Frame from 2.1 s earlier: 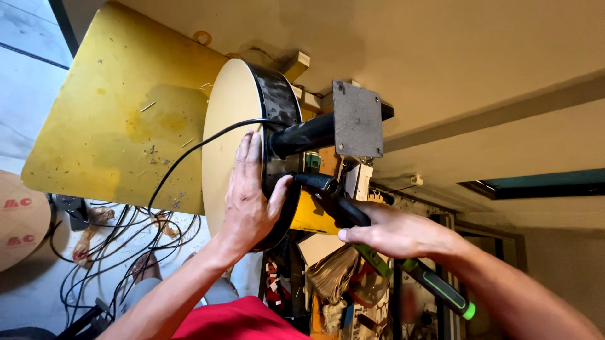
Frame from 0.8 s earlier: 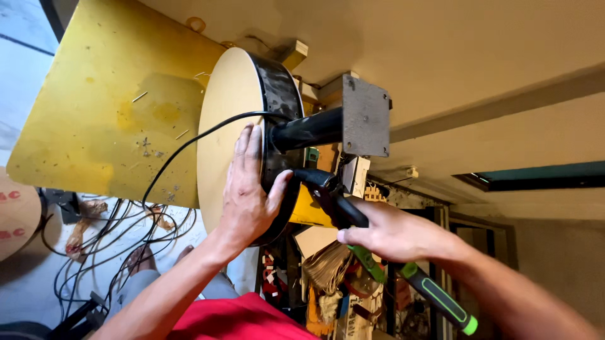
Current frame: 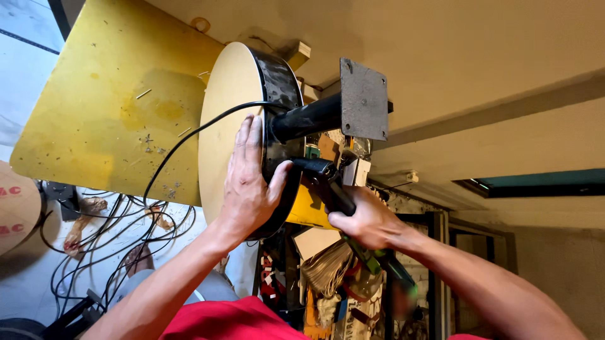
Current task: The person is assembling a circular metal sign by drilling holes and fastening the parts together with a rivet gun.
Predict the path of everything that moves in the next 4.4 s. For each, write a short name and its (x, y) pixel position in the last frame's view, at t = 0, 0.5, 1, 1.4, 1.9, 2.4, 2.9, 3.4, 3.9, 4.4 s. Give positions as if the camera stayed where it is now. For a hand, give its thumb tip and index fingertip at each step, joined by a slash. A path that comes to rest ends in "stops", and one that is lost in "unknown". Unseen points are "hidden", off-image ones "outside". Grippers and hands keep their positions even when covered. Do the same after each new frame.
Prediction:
round sign with black rim, mounting post and cord: (255, 138) (252, 144) (252, 144) (252, 144) (250, 151) (256, 138) (254, 135) (258, 136) (256, 135) (254, 131)
black rivet gun with green handles: (348, 210) (348, 216) (346, 225) (342, 213) (364, 234) (331, 238) (300, 207) (305, 193) (311, 204) (311, 204)
teal and black cordless drill: (312, 150) (312, 150) (312, 150) (312, 150) (312, 150) (312, 150) (312, 150) (312, 150) (309, 152) (365, 174)
left hand: (291, 164)/(259, 115) (367, 289)/(323, 232) (403, 270)/(373, 264) (381, 266)/(370, 256) (293, 222)/(294, 178) (296, 201)/(288, 164) (277, 180)/(225, 134) (280, 182)/(243, 139) (286, 163)/(243, 119) (285, 147)/(246, 109)
right hand: (328, 219)/(343, 219) (330, 217)/(338, 214) (324, 248)/(316, 220) (320, 209)/(337, 222) (358, 244)/(355, 242) (327, 233)/(322, 229) (287, 192)/(296, 194) (284, 188)/(291, 189) (278, 159)/(285, 153) (351, 149)/(359, 140)

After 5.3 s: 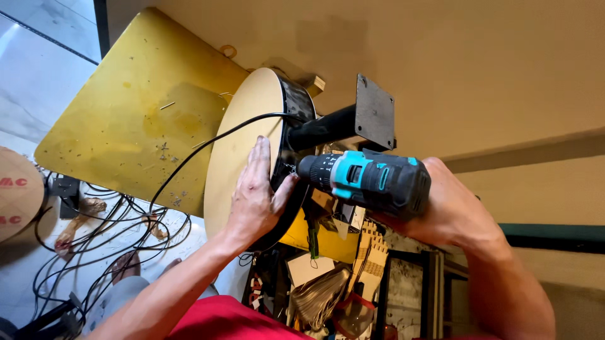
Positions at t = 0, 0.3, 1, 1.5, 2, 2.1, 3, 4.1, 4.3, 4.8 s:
round sign with black rim, mounting post and cord: (263, 157) (262, 156) (261, 153) (261, 154) (261, 153) (261, 151) (263, 154) (263, 156) (262, 156) (268, 132)
teal and black cordless drill: (367, 179) (363, 175) (349, 170) (346, 172) (350, 169) (350, 168) (349, 179) (349, 181) (337, 179) (442, 257)
right hand: (375, 215)/(366, 185) (376, 209)/(350, 165) (379, 207)/(392, 203) (375, 207)/(383, 204) (371, 208)/(341, 170) (369, 208)/(340, 168) (371, 215)/(356, 193) (362, 210)/(358, 203) (359, 210)/(351, 204) (452, 271)/(445, 252)

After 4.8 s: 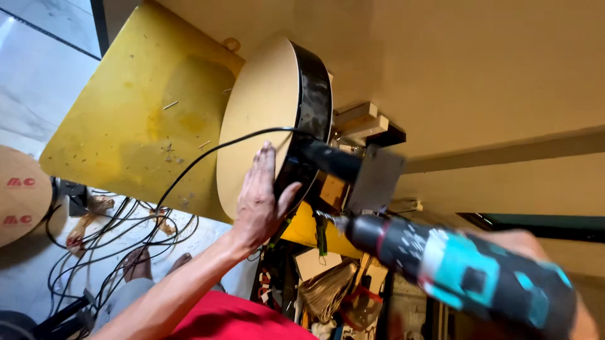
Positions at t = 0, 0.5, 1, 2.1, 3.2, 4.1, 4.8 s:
round sign with black rim, mounting post and cord: (276, 136) (291, 132) (302, 138) (310, 168) (294, 155) (291, 152) (279, 150)
teal and black cordless drill: (463, 272) (440, 301) (353, 206) (326, 177) stops
small metal rivet: hidden hidden hidden hidden hidden (340, 176) (306, 162)
left hand: (299, 186)/(271, 147) (294, 174)/(311, 141) (295, 164)/(316, 143) (328, 171)/(317, 141) (315, 178)/(290, 139) (313, 186)/(288, 144) (310, 187)/(285, 147)
right hand: (470, 283)/(463, 261) (525, 285)/(526, 277) (325, 201)/(330, 203) (358, 209)/(355, 200) (348, 200)/(345, 196) (353, 174)/(376, 176) (311, 163)/(325, 164)

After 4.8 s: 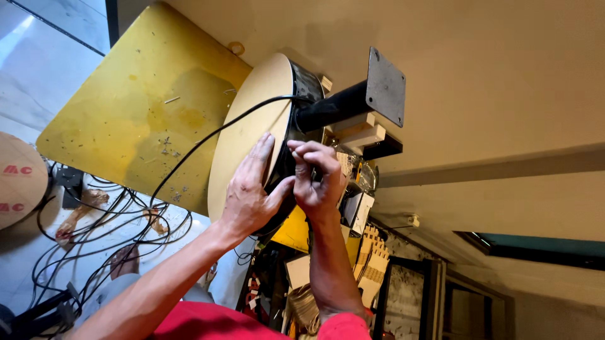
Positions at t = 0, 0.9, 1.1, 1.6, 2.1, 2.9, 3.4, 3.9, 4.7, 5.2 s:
round sign with black rim, mounting post and cord: (267, 142) (274, 141) (280, 140) (280, 141) (277, 141) (271, 144) (267, 144) (268, 144) stops
black rivet gun with green handles: (320, 226) (320, 226) (320, 226) (297, 223) (318, 258) hidden hidden (338, 231) hidden (354, 260)
left hand: (296, 181)/(273, 139) (296, 180)/(272, 137) (297, 181)/(274, 137) (299, 183)/(275, 140) (299, 182)/(275, 139) (300, 180)/(292, 142) (299, 183)/(292, 146) (299, 184)/(292, 146) (300, 184)/(266, 136) (293, 219)/(272, 178)
right hand: (297, 154)/(309, 154) (360, 194)/(358, 192) (310, 217)/(310, 213) (288, 208)/(307, 212) (306, 259)/(315, 245) (315, 208)/(316, 200) (317, 205)/(310, 199) (324, 210)/(331, 185) (343, 198)/(335, 176) (341, 182)/(337, 175)

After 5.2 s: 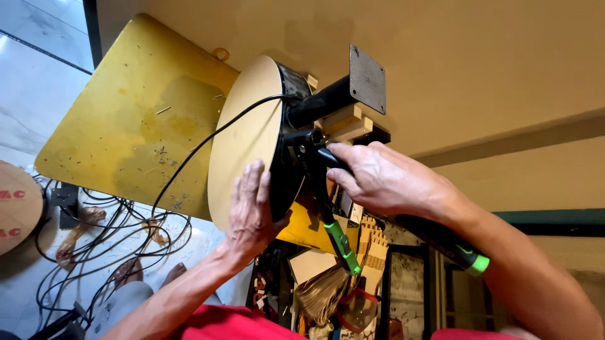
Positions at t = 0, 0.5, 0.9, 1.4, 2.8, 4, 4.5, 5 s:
round sign with black rim, mounting post and cord: (263, 144) (258, 155) (254, 150) stops
black rivet gun with green handles: (338, 184) (332, 184) (328, 172) (331, 172) (331, 180) (331, 182) (327, 177) (330, 184)
left hand: (290, 210)/(268, 171) (291, 214)/(280, 168) (320, 246)/(320, 225) (351, 236)/(357, 241) (331, 218)/(356, 233) (335, 220)/(363, 234) (337, 214)/(360, 220) (391, 235)/(348, 216)
right hand: (332, 167)/(328, 162) (326, 161)/(326, 159) (327, 160)/(331, 156) (319, 158)/(326, 148) (308, 194)/(322, 193) (324, 190)/(332, 185) (318, 172)/(337, 188) (322, 198)/(318, 197)

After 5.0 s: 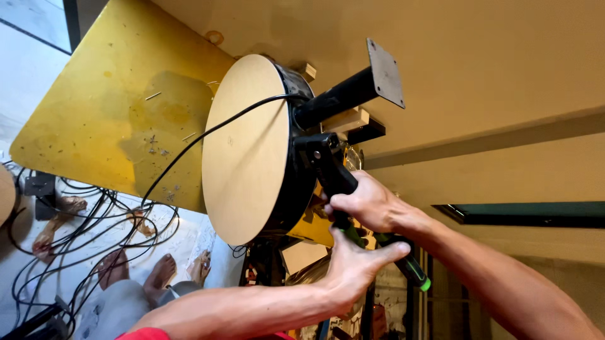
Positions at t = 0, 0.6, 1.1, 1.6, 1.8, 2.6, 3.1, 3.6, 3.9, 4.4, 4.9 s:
round sign with black rim, mounting post and cord: (261, 149) (261, 149) (259, 152) (275, 144) (280, 144) (289, 141) (293, 140) (290, 135) (289, 135) (283, 135) (278, 139)
black rivet gun with green handles: (346, 196) (342, 202) (385, 220) (381, 237) (367, 248) (306, 215) (305, 200) (323, 209) stops
teal and black cordless drill: hidden hidden hidden (315, 167) (315, 167) (315, 167) (315, 167) (314, 167) (318, 169) (395, 202) (379, 192)
left hand: (403, 246)/(354, 222) (390, 249)/(362, 220) (316, 222)/(308, 181) (306, 220)/(294, 164) (306, 218)/(299, 165) (305, 212)/(312, 179) (304, 209)/(310, 175) (301, 202)/(307, 166) (303, 200)/(310, 165) (299, 193)/(304, 155) (300, 195)/(303, 160)
right hand: (332, 206)/(327, 204) (328, 206)/(336, 210) (369, 227)/(361, 221) (377, 237)/(374, 239) (361, 240)/(349, 237) (288, 193)/(295, 196) (285, 189)/(289, 195) (281, 167)/(287, 163) (290, 171)/(297, 168) (369, 206)/(368, 208) (372, 219)/(383, 211)

